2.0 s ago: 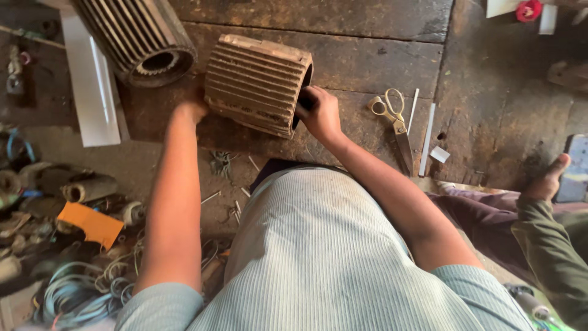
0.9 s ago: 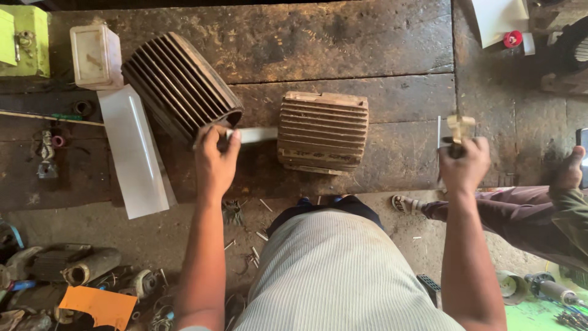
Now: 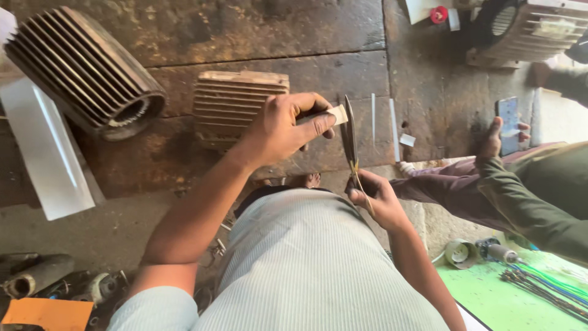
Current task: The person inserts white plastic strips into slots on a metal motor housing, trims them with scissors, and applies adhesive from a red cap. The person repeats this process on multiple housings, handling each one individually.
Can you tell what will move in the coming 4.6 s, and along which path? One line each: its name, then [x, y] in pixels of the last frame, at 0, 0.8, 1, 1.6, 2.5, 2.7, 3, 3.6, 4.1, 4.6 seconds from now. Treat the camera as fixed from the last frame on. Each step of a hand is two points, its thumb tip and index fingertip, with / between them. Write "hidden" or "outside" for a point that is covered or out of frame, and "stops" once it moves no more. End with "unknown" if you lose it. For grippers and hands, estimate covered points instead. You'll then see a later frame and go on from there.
brass-handled scissors: [354, 165] [380, 170] [380, 174] [380, 158] [415, 129] [415, 129] [415, 129] [415, 129] [415, 129] [404, 133]
short white plastic strip: [333, 116] [363, 130] [360, 128] [355, 140] [364, 170] [364, 169] [370, 167] [368, 190] [368, 135] [315, 122]
left hand: [332, 120]/[334, 116] [370, 133]/[367, 126] [365, 135]/[364, 128] [360, 141]/[356, 136] [358, 168]/[360, 159] [358, 167]/[361, 160] [366, 170]/[369, 165] [369, 165]/[365, 158] [367, 138]/[364, 137] [331, 150]/[333, 135]
right hand: [352, 194]/[350, 189] [375, 204]/[378, 199] [375, 206]/[383, 204] [377, 185]/[380, 188] [370, 179]/[374, 169] [369, 178]/[371, 168] [372, 169]/[376, 164] [376, 168]/[378, 161] [386, 150]/[385, 136] [417, 150]/[398, 142]

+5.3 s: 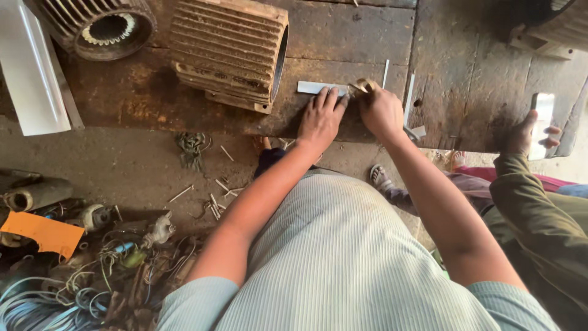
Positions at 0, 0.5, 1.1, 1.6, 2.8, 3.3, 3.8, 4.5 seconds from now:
light brown finned motor housing: [230, 53] [230, 53] [230, 53] [230, 53] [236, 44] [233, 43] [234, 39] [283, 57]
brass-handled scissors: [381, 103] [378, 92] [375, 77] [390, 95] stops
short white plastic strip: [323, 88] [323, 87] [319, 81] [350, 79] hidden hidden hidden hidden
left hand: [335, 112]/[345, 97] [337, 115]/[345, 98] [348, 100]/[351, 93] [337, 71]/[338, 60] [241, 60]/[210, 20] [242, 55]/[210, 16] [260, 61]/[223, 20] [198, 59]/[200, 49]
right hand: [362, 96]/[369, 91] [357, 86]/[366, 82] [366, 78]/[372, 73] [346, 87]/[353, 59] [274, 60]/[275, 53] [282, 67]/[281, 50] [289, 62]/[288, 52] [337, 83]/[340, 74]

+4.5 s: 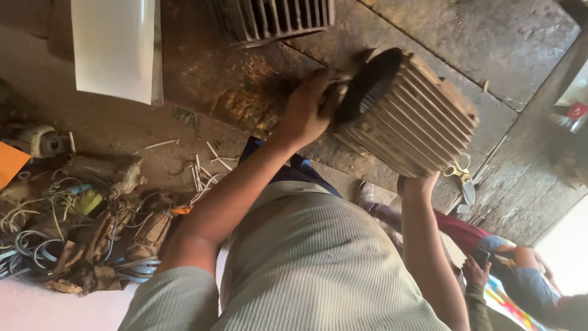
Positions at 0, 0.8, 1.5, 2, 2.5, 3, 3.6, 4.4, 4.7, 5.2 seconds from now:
light brown finned motor housing: [406, 114] [415, 132] [384, 117] [364, 93] [344, 79] [347, 73] [356, 79] [362, 95] [354, 94] [361, 94]
left hand: [341, 90]/[345, 79] [369, 101]/[370, 90] [356, 92]/[360, 76] [329, 67]/[332, 54] [301, 64]/[302, 46] [306, 52]/[306, 34] [314, 58]/[320, 48] [316, 82]/[325, 69] [316, 82]/[324, 69] [341, 93]/[351, 72]
right hand: [427, 147]/[427, 135] [423, 169]/[428, 156] [395, 143]/[395, 132] [391, 133]/[391, 120] [404, 140]/[403, 125] [385, 131]/[392, 110] [387, 126]/[385, 107] [381, 139]/[385, 123] [385, 137]/[391, 122] [385, 132]/[398, 121]

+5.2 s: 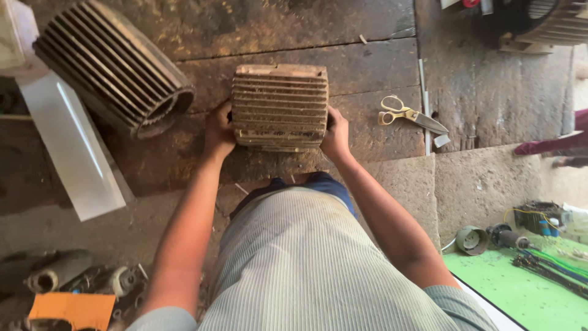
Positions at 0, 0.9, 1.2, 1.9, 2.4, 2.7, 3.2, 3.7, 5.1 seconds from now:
light brown finned motor housing: [279, 108] [257, 104] [256, 104] [278, 99] [316, 100] [322, 103] [322, 102] [312, 105] [255, 111]
left hand: [250, 117]/[247, 99] [203, 95]/[217, 85] [216, 106]/[209, 93] [228, 108]/[234, 99] [261, 104]/[258, 97] [273, 106]/[268, 98] [266, 108]/[266, 101] [258, 111]/[256, 97] [210, 123]/[206, 113]
right hand: [310, 122]/[314, 107] [312, 112]/[306, 102] [314, 116]/[304, 102] [323, 105]/[314, 99] [356, 114]/[350, 107] [377, 118]/[369, 111] [365, 129]/[360, 115] [350, 98]/[345, 96] [409, 123]/[411, 106]

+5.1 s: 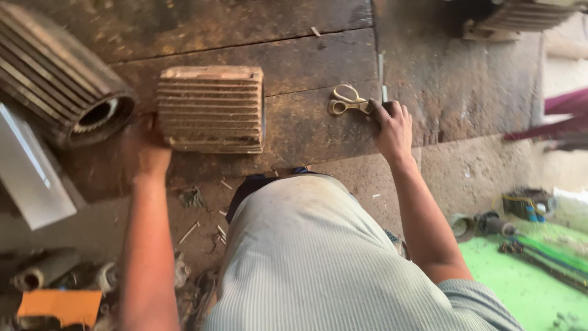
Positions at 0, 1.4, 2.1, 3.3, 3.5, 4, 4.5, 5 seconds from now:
light brown finned motor housing: [211, 109] [221, 101] [125, 148] stops
brass-handled scissors: [366, 106] [423, 74] stops
short white plastic strip: hidden [164, 120] [87, 207] [25, 171] outside [7, 158] [13, 144] outside
long white plastic sheet: [32, 170] [32, 170] [32, 170] [12, 147] outside outside outside outside
red pencil: hidden hidden hidden hidden [7, 166] outside outside outside
left hand: [161, 125]/[157, 113] [196, 134]/[173, 132] [130, 194]/[121, 206] [72, 173]/[9, 186] outside outside outside outside
right hand: [371, 118]/[371, 101] [253, 132]/[247, 109] [171, 172]/[167, 150] [298, 143]/[297, 137] [281, 150]/[281, 144] [257, 167]/[259, 160] [252, 176]/[255, 169] [242, 174]/[241, 166]

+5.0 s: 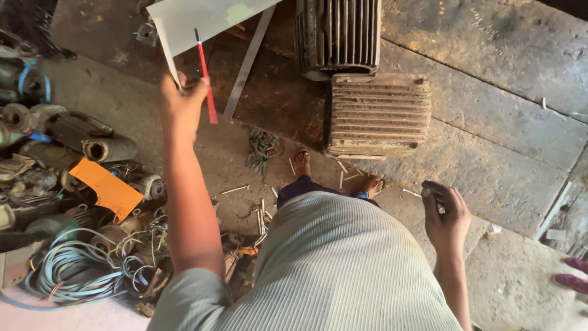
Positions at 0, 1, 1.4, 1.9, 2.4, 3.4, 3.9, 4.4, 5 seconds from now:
short white plastic strip: [169, 57] [434, 172] [406, 203] [511, 204] [517, 154] [478, 177] [473, 198] [448, 177] [415, 122]
red pencil: [206, 78] outside outside outside [577, 173] [530, 187] [502, 181] [521, 208] [501, 199]
round red cap-like sharpener: outside outside outside outside [548, 157] [517, 169] [499, 186] [480, 171] [455, 127]
left hand: [207, 82]/[190, 80] [437, 195]/[432, 199] [417, 217]/[422, 197] [529, 207]/[550, 186] [548, 163]/[550, 136] [488, 179]/[538, 147] [470, 197]/[524, 168] [466, 194]/[497, 157] [453, 145]/[447, 108]
right hand: [427, 189]/[428, 181] outside outside outside [580, 210]/[578, 187] [526, 210]/[544, 198] [503, 196]/[526, 184] [482, 214]/[498, 207] [508, 227]/[525, 207]

